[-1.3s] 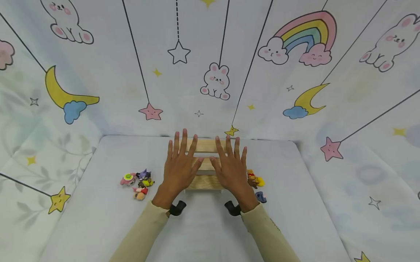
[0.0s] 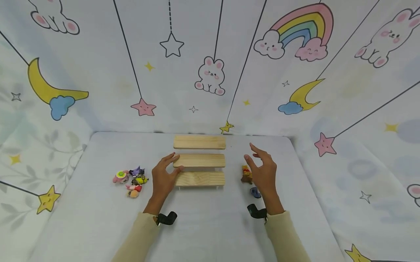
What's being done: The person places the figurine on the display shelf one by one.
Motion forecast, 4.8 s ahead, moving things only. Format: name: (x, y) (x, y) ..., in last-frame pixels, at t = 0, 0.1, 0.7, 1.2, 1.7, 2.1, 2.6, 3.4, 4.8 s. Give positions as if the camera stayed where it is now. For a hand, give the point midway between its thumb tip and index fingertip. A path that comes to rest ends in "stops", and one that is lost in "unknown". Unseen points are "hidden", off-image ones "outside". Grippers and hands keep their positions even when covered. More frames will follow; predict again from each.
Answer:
Winnie the Pooh figurine: (246, 171) (246, 171) (246, 171) (246, 171) (246, 171) (243, 170) (244, 164) (235, 148) (220, 142)
right hand: (249, 150) (251, 151) (253, 159) (250, 165) (246, 168) (245, 169) (244, 164) (235, 148) (220, 140)

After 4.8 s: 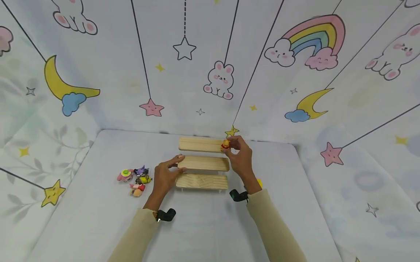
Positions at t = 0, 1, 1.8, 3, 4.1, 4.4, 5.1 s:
yellow duck figurine: (259, 183) (259, 183) (259, 183) (258, 183) (258, 178) (250, 170) (227, 163)
right hand: (226, 144) (235, 146) (256, 163) (260, 179) (259, 175) (252, 167) (229, 160)

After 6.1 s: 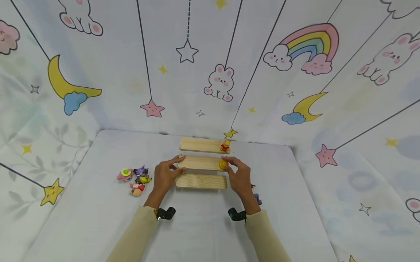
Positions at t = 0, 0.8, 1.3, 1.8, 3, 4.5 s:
brown animal figurine: (253, 186) (253, 186) (253, 186) (247, 182) (245, 182) (243, 181)
right hand: (224, 162) (244, 162) (251, 171) (249, 177) (246, 182) (241, 178)

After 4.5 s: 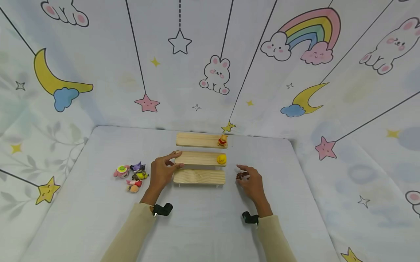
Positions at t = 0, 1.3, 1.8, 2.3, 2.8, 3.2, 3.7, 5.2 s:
brown animal figurine: (241, 176) (237, 171) (225, 175) (220, 176) stops
right hand: (239, 173) (239, 170) (226, 172) (221, 173) (221, 173) (230, 174) (252, 177) (252, 186)

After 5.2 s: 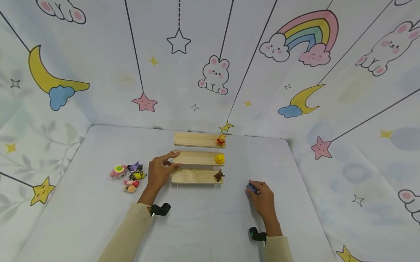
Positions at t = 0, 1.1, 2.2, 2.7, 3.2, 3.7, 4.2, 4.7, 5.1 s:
blue Eeyore figurine: (253, 188) (248, 186) (247, 166) (244, 154) (235, 143) (223, 135) (208, 136) (204, 138) (202, 138)
right hand: (250, 186) (250, 186) (247, 165) (242, 152) (234, 142) (220, 134) (206, 136) (202, 139) (201, 139)

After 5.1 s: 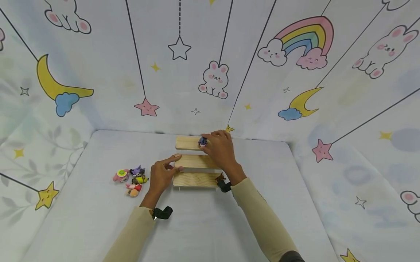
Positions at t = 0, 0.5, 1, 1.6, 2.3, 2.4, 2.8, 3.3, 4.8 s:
left hand: (182, 161) (182, 161) (182, 161) (182, 161) (182, 161) (182, 161) (182, 161) (162, 160) (141, 168)
right hand: (201, 142) (201, 142) (212, 136) (229, 143) (223, 145) stops

